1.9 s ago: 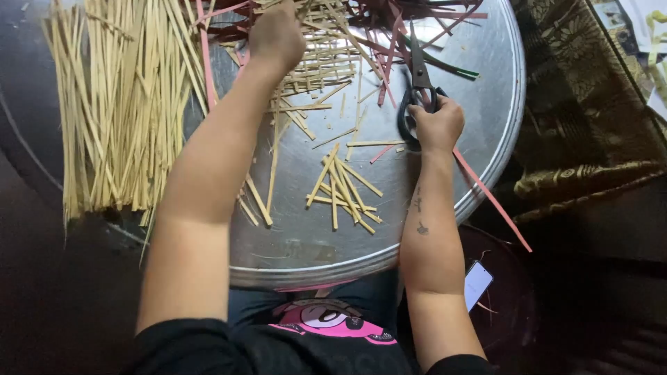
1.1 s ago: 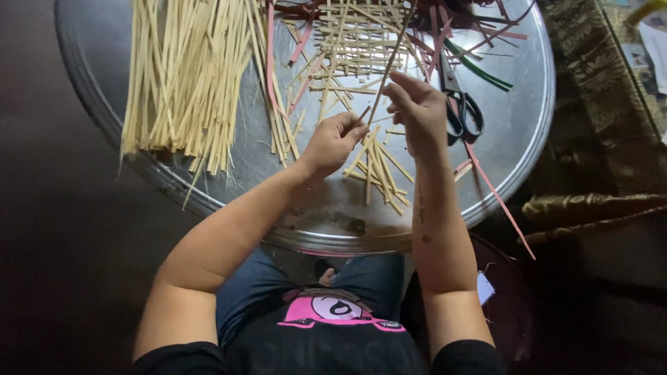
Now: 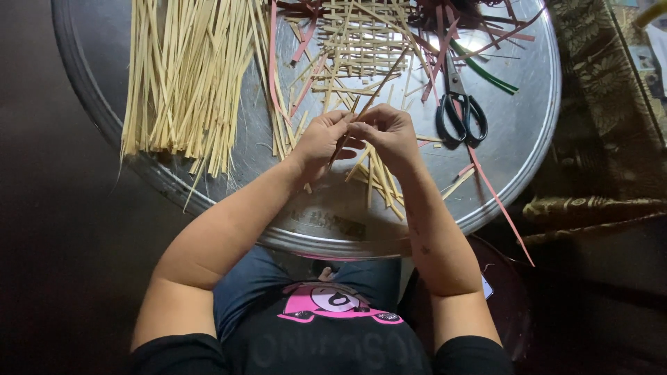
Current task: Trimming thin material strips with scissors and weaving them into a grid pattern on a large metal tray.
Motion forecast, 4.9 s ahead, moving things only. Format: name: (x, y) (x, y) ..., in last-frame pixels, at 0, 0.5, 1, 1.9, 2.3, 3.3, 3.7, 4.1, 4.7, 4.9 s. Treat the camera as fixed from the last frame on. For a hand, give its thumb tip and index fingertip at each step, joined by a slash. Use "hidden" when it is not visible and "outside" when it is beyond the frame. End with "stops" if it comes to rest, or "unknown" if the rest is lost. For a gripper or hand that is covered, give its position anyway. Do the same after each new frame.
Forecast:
black-handled scissors: (454, 92) (454, 92) (454, 92) (454, 92) (460, 94) (472, 68) (400, 97) (367, 114) (372, 118) (373, 118)
medium-length bamboo strip: (369, 103) (376, 100) (382, 96) (364, 92) (372, 92) (333, 56) (311, 45) (339, 44) (355, 70) (360, 74)
short bamboo piece: (345, 122) (354, 118) (357, 121) (346, 106) (349, 107) (323, 76) hidden hidden hidden hidden
left hand: (356, 114)/(362, 122) (356, 115)/(364, 123) (357, 118)/(366, 121) (351, 102)/(360, 108) (353, 104)/(356, 104) (323, 81)/(331, 79) (305, 73)/(315, 67) (319, 81)/(326, 79) (330, 90)/(332, 87) (330, 95)/(334, 94)
right hand: (344, 125)/(350, 121) (364, 111)/(370, 93) (369, 113)/(367, 96) (450, 99)/(459, 92) (457, 124)/(465, 113) (452, 112)/(462, 91) (387, 125)/(394, 108) (375, 160)/(360, 132) stops

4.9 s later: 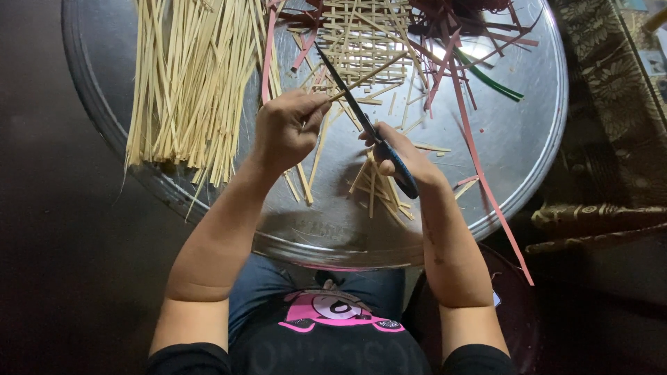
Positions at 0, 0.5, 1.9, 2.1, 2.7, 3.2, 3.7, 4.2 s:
black-handled scissors: (369, 127) (369, 131) (371, 136) (372, 137) (372, 138) (369, 136) (381, 123) (434, 109)
medium-length bamboo strip: (356, 83) (358, 83) (365, 90) (364, 92) (364, 91) (367, 97) hidden hidden
short bamboo piece: hidden hidden hidden hidden hidden hidden (326, 104) (313, 123)
left hand: (326, 105)/(331, 103) (326, 102)/(331, 104) (329, 106)/(334, 111) (330, 104)/(336, 108) (333, 106)/(336, 114) (333, 110)/(338, 121) (329, 103)/(335, 110) (306, 93)/(310, 94)
right hand: (377, 168)/(361, 141) (363, 170)/(364, 150) (364, 173)/(369, 156) (367, 173)/(369, 156) (367, 175)/(368, 161) (356, 173)/(363, 156) (363, 150)/(371, 148) (428, 134)/(443, 129)

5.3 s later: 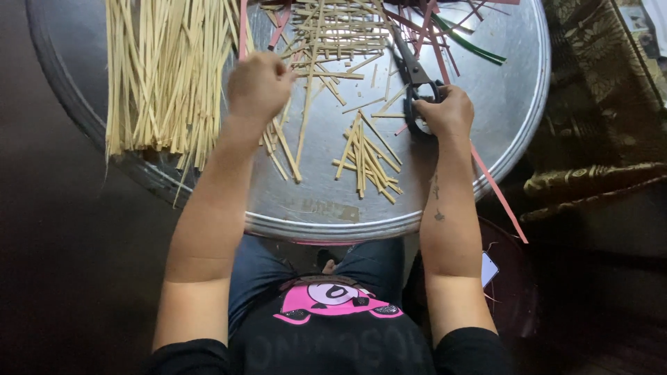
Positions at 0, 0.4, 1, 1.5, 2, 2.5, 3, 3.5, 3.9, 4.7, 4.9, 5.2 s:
black-handled scissors: (417, 79) (423, 55) (424, 28) (409, 33) (410, 67) (419, 71) (414, 76) stops
long bamboo strip: hidden (266, 104) (266, 102) (272, 80) (313, 95) (366, 86) (296, 57) (266, 37) (305, 48) (316, 37) (309, 41) (317, 38)
left hand: (292, 76)/(285, 79) (275, 103)/(252, 104) (260, 97)/(265, 110) (282, 73)/(266, 59) (320, 91)/(321, 82) (363, 134)/(365, 126) (307, 68)/(312, 69) (276, 47)/(278, 43) (308, 65)/(308, 58) (326, 78)/(327, 75) (326, 78)/(328, 77) (324, 84)/(329, 79)
right hand: (421, 106)/(438, 93) (411, 92)/(437, 77) (399, 61)/(423, 43) (384, 68)/(405, 55) (409, 92)/(426, 82) (420, 97)/(435, 91) (410, 102)/(432, 97) (327, 102)/(325, 87) (330, 104)/(329, 95) (324, 110)/(325, 105) (326, 107)/(327, 102) (373, 96)/(378, 93)

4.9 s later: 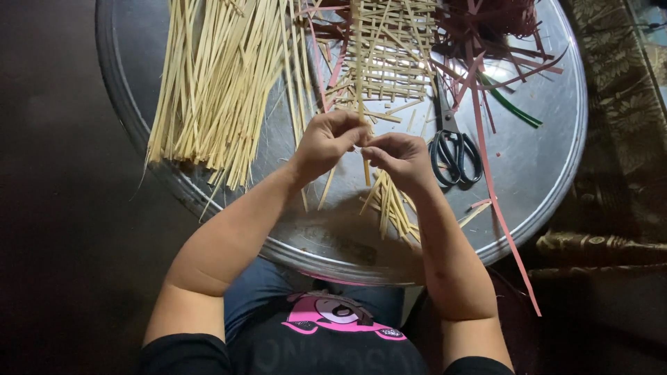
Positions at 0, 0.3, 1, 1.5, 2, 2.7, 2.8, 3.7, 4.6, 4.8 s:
long bamboo strip: (360, 89) (368, 87) (376, 94) (379, 89) (405, 100) (442, 104) stops
short bamboo piece: hidden hidden (388, 184) (381, 173) (370, 170) (398, 145) stops
left hand: (370, 126)/(372, 125) (367, 130)/(372, 126) (371, 137)/(379, 125) (371, 135)/(373, 128) (376, 147)/(386, 143) (376, 164)/(392, 153) (376, 164)/(392, 151) (383, 163)/(395, 148) (381, 158)/(388, 148) (382, 160)/(389, 148)
right hand: (363, 150)/(365, 145) (409, 145)/(414, 142) (384, 164)/(389, 163) (394, 134)/(394, 127) (383, 135)/(387, 125) (424, 119)/(424, 114) (424, 118)/(423, 113) (421, 121)/(417, 117) (412, 125)/(412, 120) (412, 125)/(412, 121)

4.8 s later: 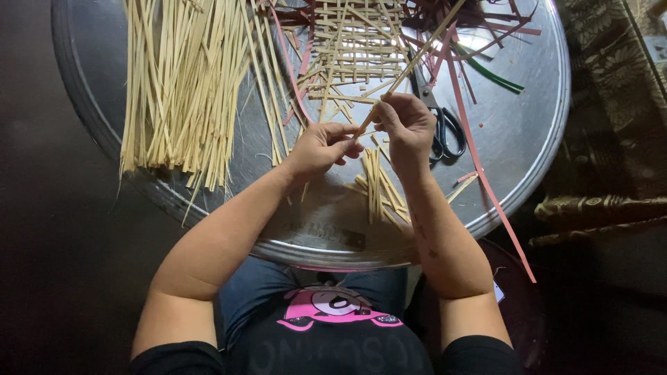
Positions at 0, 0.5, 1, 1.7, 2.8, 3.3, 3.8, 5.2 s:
black-handled scissors: (430, 103) (430, 103) (430, 103) (430, 103) (442, 94) (429, 106) (371, 129) (371, 129)
long bamboo strip: (406, 72) (404, 72) (408, 68) (402, 68) (340, 34) (317, 22) (354, 23) (400, 38)
short bamboo piece: (366, 123) (363, 125) (359, 125) (355, 126) (321, 90) (303, 75) (314, 84) (327, 103)
left hand: (356, 142)/(363, 129) (355, 142)/(362, 131) (351, 139)/(360, 131) (357, 128)/(363, 129) (322, 98)/(331, 99) (304, 85)/(315, 87) (310, 94)/(321, 91) (326, 112)/(338, 95)
right hand: (379, 102)/(379, 98) (372, 107)/(372, 106) (369, 112)/(371, 109) (363, 116)/(364, 112) (441, 132)/(462, 108) (398, 127)/(417, 115) (374, 161)/(369, 146) (371, 159)/(369, 149)

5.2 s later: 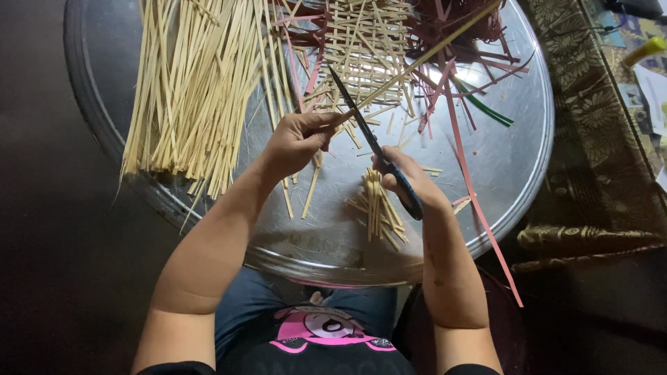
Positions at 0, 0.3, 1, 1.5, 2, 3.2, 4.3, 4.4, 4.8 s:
black-handled scissors: (377, 149) (378, 152) (379, 148) (454, 109) (484, 103) (421, 121) stops
long bamboo strip: (412, 68) (413, 71) (456, 38) (439, 66) (426, 86) (396, 86) (426, 78) (423, 79) (416, 85)
short bamboo piece: (339, 121) (339, 120) (343, 121) (338, 95) hidden (357, 120) (366, 125) (366, 133) (363, 151)
left hand: (337, 130)/(349, 115) (335, 130)/(347, 116) (336, 134)/(347, 122) (334, 104)/(343, 103) (369, 106)/(364, 107) (373, 131)/(368, 137) (369, 124)/(375, 133) (372, 129)/(376, 138) (376, 129)/(385, 140)
right hand: (377, 177)/(373, 167) (371, 184)/(377, 170) (372, 180)/(378, 174) (425, 132)/(449, 128) (456, 134)/(473, 129) (419, 125)/(428, 116) (390, 113)/(390, 107) (386, 114)/(386, 106) (384, 116)/(385, 108)

